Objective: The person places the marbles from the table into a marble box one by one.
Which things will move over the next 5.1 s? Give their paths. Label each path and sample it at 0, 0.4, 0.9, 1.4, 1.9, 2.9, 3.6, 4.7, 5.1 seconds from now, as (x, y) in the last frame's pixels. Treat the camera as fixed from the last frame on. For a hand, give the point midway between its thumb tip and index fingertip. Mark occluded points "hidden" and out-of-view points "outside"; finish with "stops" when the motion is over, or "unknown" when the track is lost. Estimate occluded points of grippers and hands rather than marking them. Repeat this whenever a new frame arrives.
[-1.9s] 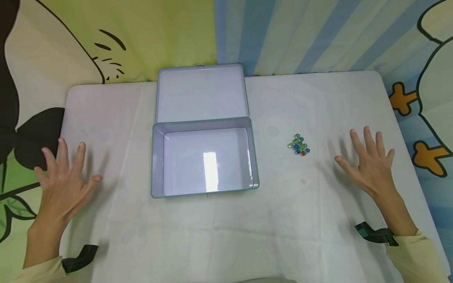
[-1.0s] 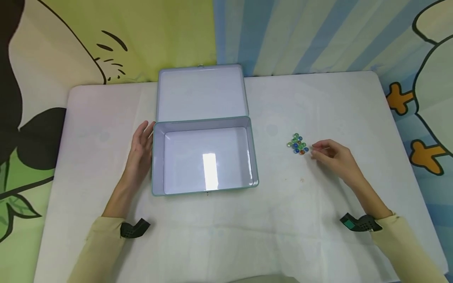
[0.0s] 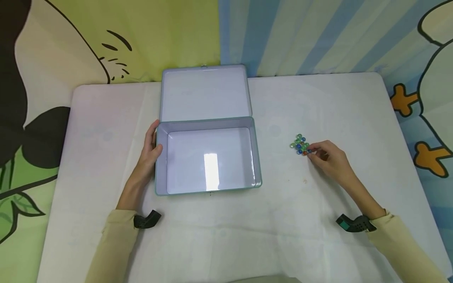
light blue marble: (310, 150) (312, 151) (311, 153) (301, 158) (282, 163) (181, 160) (177, 167) (178, 174) (178, 174)
right hand: (309, 153) (311, 153) (310, 154) (301, 161) (282, 165) (180, 164) (176, 170) (296, 180) (303, 180)

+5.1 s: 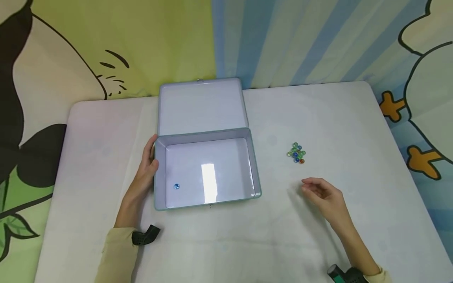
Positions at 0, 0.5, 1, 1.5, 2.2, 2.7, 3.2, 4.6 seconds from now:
red marble: (302, 161) (302, 161) (302, 161) (301, 160) (287, 162) (230, 154) (169, 158) (170, 171)
right hand: (301, 187) (305, 168) (302, 164) (303, 163) (286, 166) (227, 158) (168, 161) (234, 167)

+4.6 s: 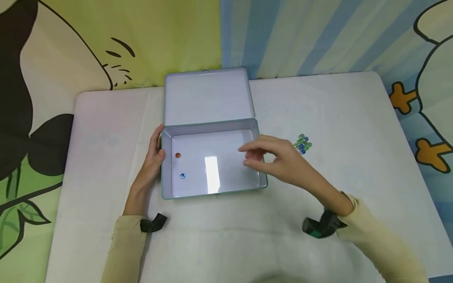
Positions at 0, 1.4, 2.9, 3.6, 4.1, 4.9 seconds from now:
green marble: (309, 145) (309, 145) (310, 149) (286, 159) (272, 163) (235, 147)
right hand: (241, 159) (313, 145) (309, 149) (286, 162) (271, 166) (231, 151)

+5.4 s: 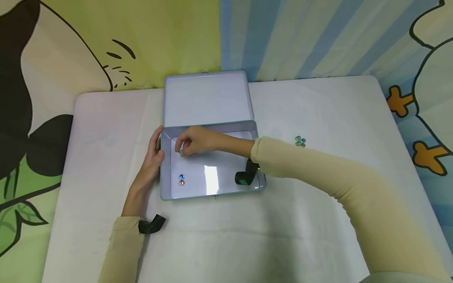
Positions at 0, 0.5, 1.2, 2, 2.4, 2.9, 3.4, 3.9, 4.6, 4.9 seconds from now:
dark blue marble: (297, 149) (297, 149) (297, 149) (297, 149) (297, 149) (297, 149) (298, 150) (297, 151) (288, 157) (267, 155)
right hand: (178, 153) (175, 156) (175, 155) (284, 168) (309, 181) (301, 171) (297, 151) (295, 151) (286, 161) (265, 157)

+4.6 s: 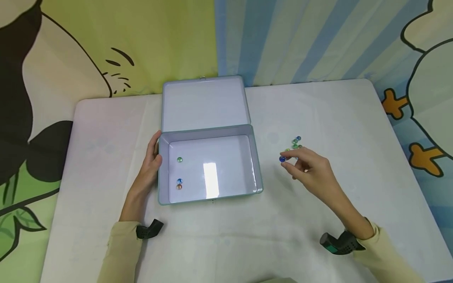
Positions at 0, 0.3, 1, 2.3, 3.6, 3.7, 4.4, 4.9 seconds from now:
dark blue marble: (282, 159) (262, 156) (189, 146) (168, 198) stops
right hand: (282, 163) (261, 160) (187, 149) (180, 151) (302, 152) (302, 147) stops

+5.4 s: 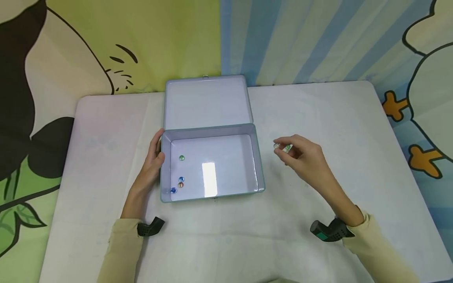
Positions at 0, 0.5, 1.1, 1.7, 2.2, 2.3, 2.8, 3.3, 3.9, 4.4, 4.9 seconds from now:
clear marble: (276, 146) (219, 145) (191, 150) (187, 156) stops
green marble: (303, 157) (303, 157) (303, 157) (303, 157) (303, 157) (303, 157) (303, 157) (304, 157) (306, 150) (268, 149) (217, 147)
right hand: (275, 149) (220, 148) (192, 153) (190, 152) (280, 143) (297, 151) (307, 158) (303, 159) (304, 151) (266, 152) (216, 149)

